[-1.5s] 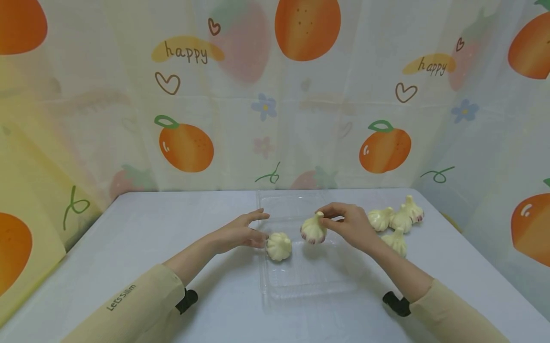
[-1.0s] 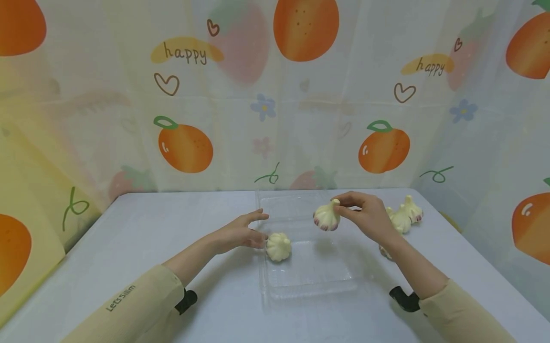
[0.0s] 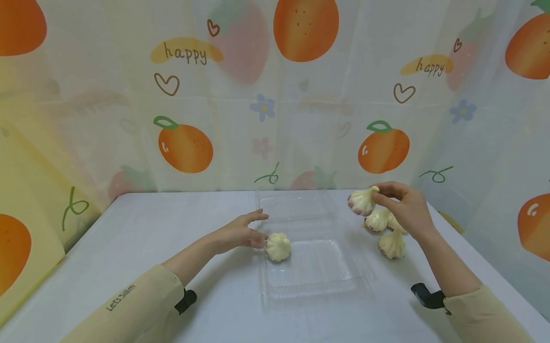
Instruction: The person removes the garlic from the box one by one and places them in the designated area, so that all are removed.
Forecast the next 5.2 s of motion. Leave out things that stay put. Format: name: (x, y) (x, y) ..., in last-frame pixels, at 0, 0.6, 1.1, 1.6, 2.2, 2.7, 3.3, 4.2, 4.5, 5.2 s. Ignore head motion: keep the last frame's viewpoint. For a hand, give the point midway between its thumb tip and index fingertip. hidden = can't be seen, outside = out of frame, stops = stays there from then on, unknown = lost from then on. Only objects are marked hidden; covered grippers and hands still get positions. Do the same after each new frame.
white garlic bulb: (362, 202) (388, 199) (404, 199) (415, 209) (419, 225) (419, 235) (417, 239) stops
right hand: (366, 193) (394, 190) (409, 191) (419, 201) (421, 214) (418, 222) (416, 227) (411, 229) (411, 226) (387, 211)

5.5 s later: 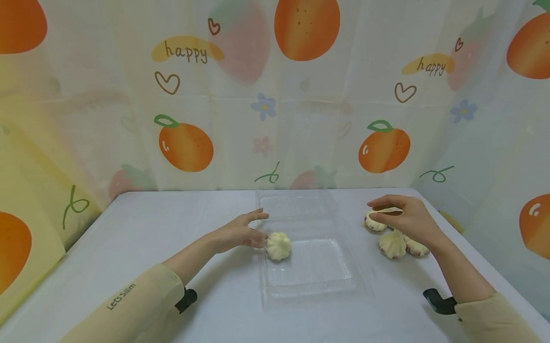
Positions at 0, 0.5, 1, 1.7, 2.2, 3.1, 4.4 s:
right hand: (363, 212) (329, 218) (305, 226) (279, 237) (271, 238) (272, 243) (273, 247)

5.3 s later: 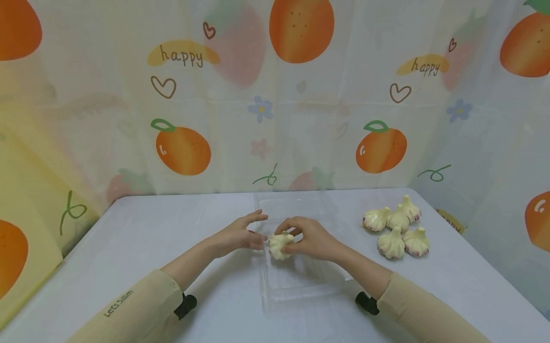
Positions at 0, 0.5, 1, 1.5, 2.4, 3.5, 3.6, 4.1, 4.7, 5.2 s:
white garlic bulb: (280, 247) (288, 237) (299, 227) (317, 212) (356, 188) (416, 194) (419, 197) (431, 210) (436, 227) (438, 232)
right hand: (273, 243) (281, 234) (292, 223) (311, 207) (352, 184) (410, 189) (413, 191) (421, 203) (427, 218) (429, 223)

